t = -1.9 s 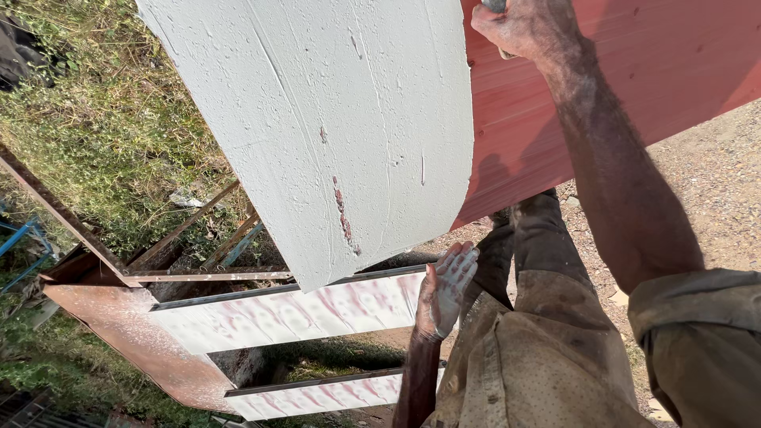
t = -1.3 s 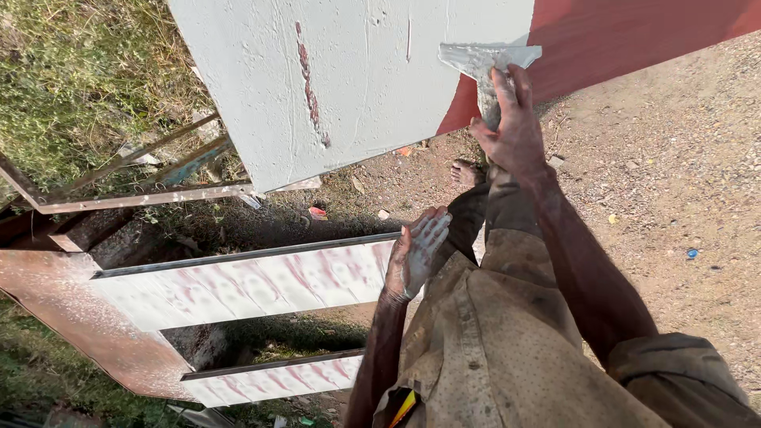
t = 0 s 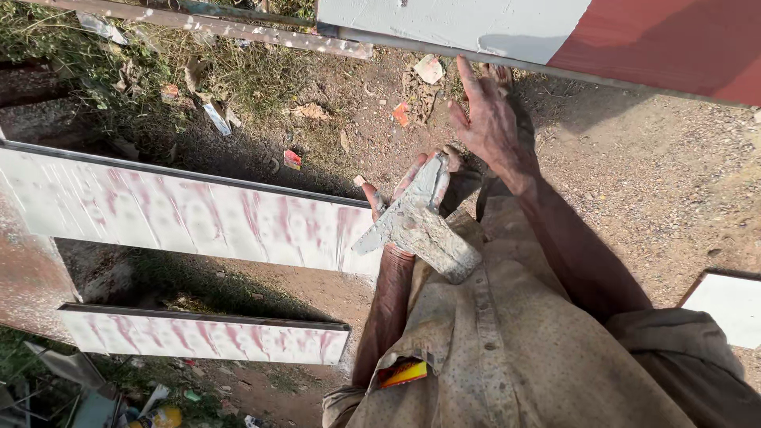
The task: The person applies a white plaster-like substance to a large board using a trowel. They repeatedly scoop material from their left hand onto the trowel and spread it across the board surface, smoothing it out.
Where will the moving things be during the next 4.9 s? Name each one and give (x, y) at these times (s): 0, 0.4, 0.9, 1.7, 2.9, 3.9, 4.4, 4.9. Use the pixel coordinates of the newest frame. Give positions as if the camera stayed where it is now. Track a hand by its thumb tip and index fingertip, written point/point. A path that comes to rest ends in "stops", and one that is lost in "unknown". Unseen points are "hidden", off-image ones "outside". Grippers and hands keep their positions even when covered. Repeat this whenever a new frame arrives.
plaster-covered trowel: (414, 222) (404, 231) (401, 231) (403, 230) (369, 221) outside outside (352, 58)
left hand: (356, 186)/(424, 157) (350, 200)/(411, 168) (350, 202)/(410, 171) (351, 195)/(415, 168) (268, 197)/(311, 134) (351, 43)/(390, 39) (350, 109)/(388, 107) (262, 156)/(300, 138)
right hand: (455, 101)/(471, 55) (441, 91)/(458, 48) (434, 98)/(445, 49) (438, 142)/(437, 99) (401, 269)/(377, 226) outside outside (337, 109)/(366, 47)

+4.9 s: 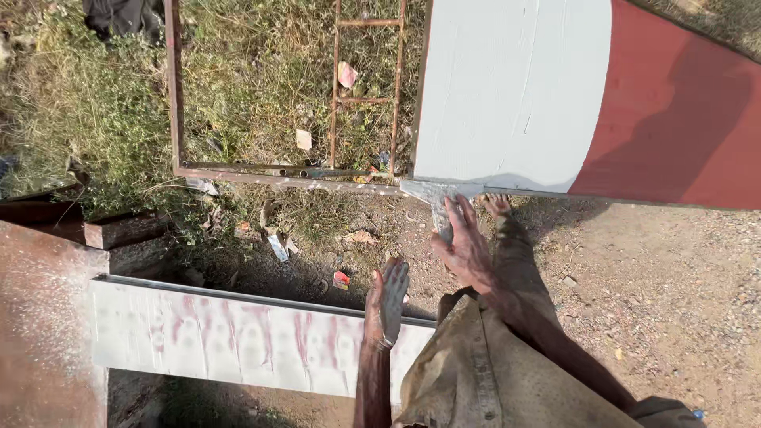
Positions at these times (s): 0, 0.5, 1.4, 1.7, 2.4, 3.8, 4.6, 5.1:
plaster-covered trowel: (441, 202) (441, 260) (618, 33) (611, 17) outside (464, 119) outside (586, 134)
left hand: (374, 273)/(393, 258) (375, 216)/(425, 183) (420, 121)/(469, 103) (425, 159)/(462, 151) (402, 148)/(432, 115) (348, 247)/(372, 202) (393, 181)/(414, 143) (396, 181)/(438, 139)
right hand: (431, 235)/(450, 194) (465, 312)/(450, 262) (642, 69)/(639, 29) (643, 41)/(627, 11) outside (517, 129)/(465, 113) outside (614, 158)/(589, 139)

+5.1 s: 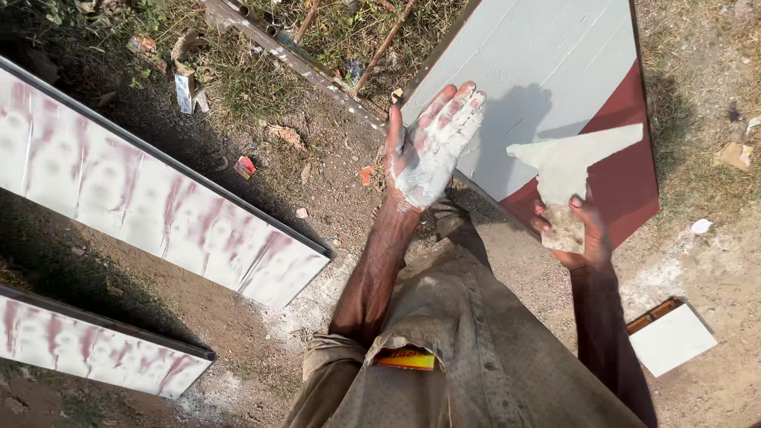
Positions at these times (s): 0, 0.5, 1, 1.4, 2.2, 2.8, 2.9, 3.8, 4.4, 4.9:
plaster-covered trowel: (565, 172) (434, 281) (443, 307) (469, 176) outside outside outside (450, 98) (472, 246) (481, 220)
left hand: (389, 112)/(450, 95) (433, 192)/(472, 117) (377, 165)/(468, 172) (409, 98)/(462, 98) (401, 103)/(439, 106) (398, 117)/(435, 124) (398, 117)/(434, 124) (325, 181)/(369, 177) (367, 161)/(415, 159) (381, 141)/(450, 125)
right hand: (572, 205)/(562, 178) (479, 277)/(420, 271) (491, 306)/(436, 308) (464, 236)/(484, 182) outside outside outside (435, 129)/(460, 106) (467, 295)/(471, 228) (478, 257)/(488, 215)

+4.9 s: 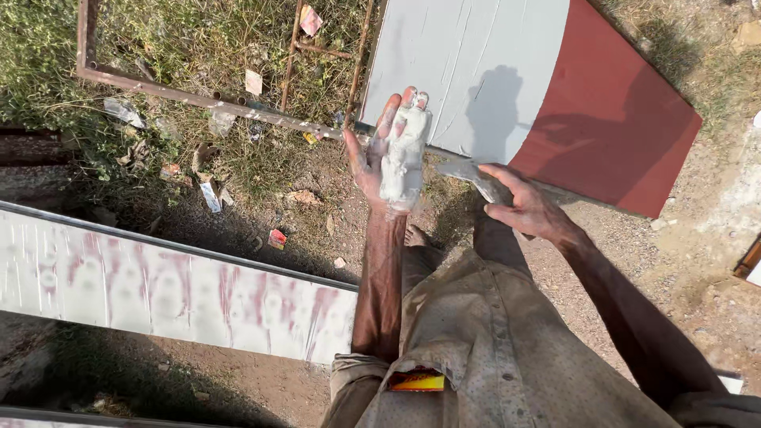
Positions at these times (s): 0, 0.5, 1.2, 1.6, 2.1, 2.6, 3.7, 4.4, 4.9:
plaster-covered trowel: (478, 178) (561, 164) (574, 81) (568, 81) (558, 108) (485, 186) outside outside (483, 22)
left hand: (342, 135)/(400, 99) (524, 91)/(535, 102) (491, 166)/(494, 179) (493, 171)/(494, 186) (489, 185)/(494, 194) (425, 209)/(433, 209) (419, 196)/(442, 192) (421, 205)/(443, 200) (414, 217)/(438, 212)
right hand: (490, 214)/(484, 172) (596, 147)/(544, 157) (571, 64)/(571, 51) (567, 64)/(568, 56) (549, 130)/(564, 104) (474, 209)/(495, 182) outside outside outside

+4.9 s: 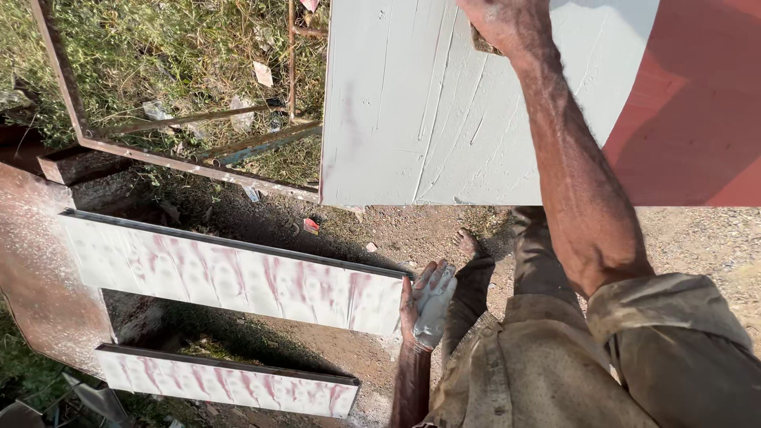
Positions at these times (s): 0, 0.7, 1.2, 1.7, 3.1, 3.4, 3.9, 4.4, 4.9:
plaster-covered trowel: (482, 40) (452, 310) (440, 346) (586, 255) (652, 84) (635, 118) (608, 170) (533, 252) (568, 269)
left hand: (402, 279)/(435, 263) (367, 292)/(390, 262) (388, 286)/(428, 264) (492, 215)/(570, 193) (540, 244)/(550, 242) (547, 242)/(555, 239) (521, 268)/(530, 258) (471, 246)/(487, 238) (472, 222)/(511, 196)
right hand: outside/(474, 4) (467, 343)/(449, 301) (465, 385)/(456, 349) (605, 283)/(577, 250) (647, 52)/(657, 54) unknown

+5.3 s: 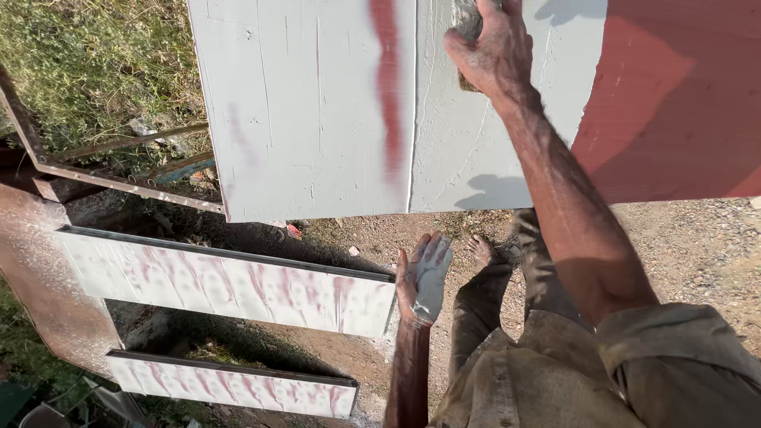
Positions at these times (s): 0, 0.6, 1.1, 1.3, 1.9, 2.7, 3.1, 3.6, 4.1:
plaster-covered trowel: (466, 17) (445, 18) (455, 55) (442, 136) (498, 357) (583, 255) (655, 96) (616, 73) (610, 79)
left hand: (397, 253)/(428, 233) (405, 265)/(434, 251) (405, 276)/(432, 261) (396, 289)/(425, 272) (406, 273)/(448, 266) (516, 206)/(566, 175) (483, 174)/(522, 161) (508, 245)/(542, 237) (505, 246)/(536, 240)
right hand: (456, 43)/(476, 8) outside/(451, 10) (442, 63)/(456, 39) (441, 165)/(452, 128) (525, 409)/(493, 349) (596, 297)/(581, 244) (654, 122)/(647, 90) (612, 41)/(621, 60) (596, 76)/(606, 80)

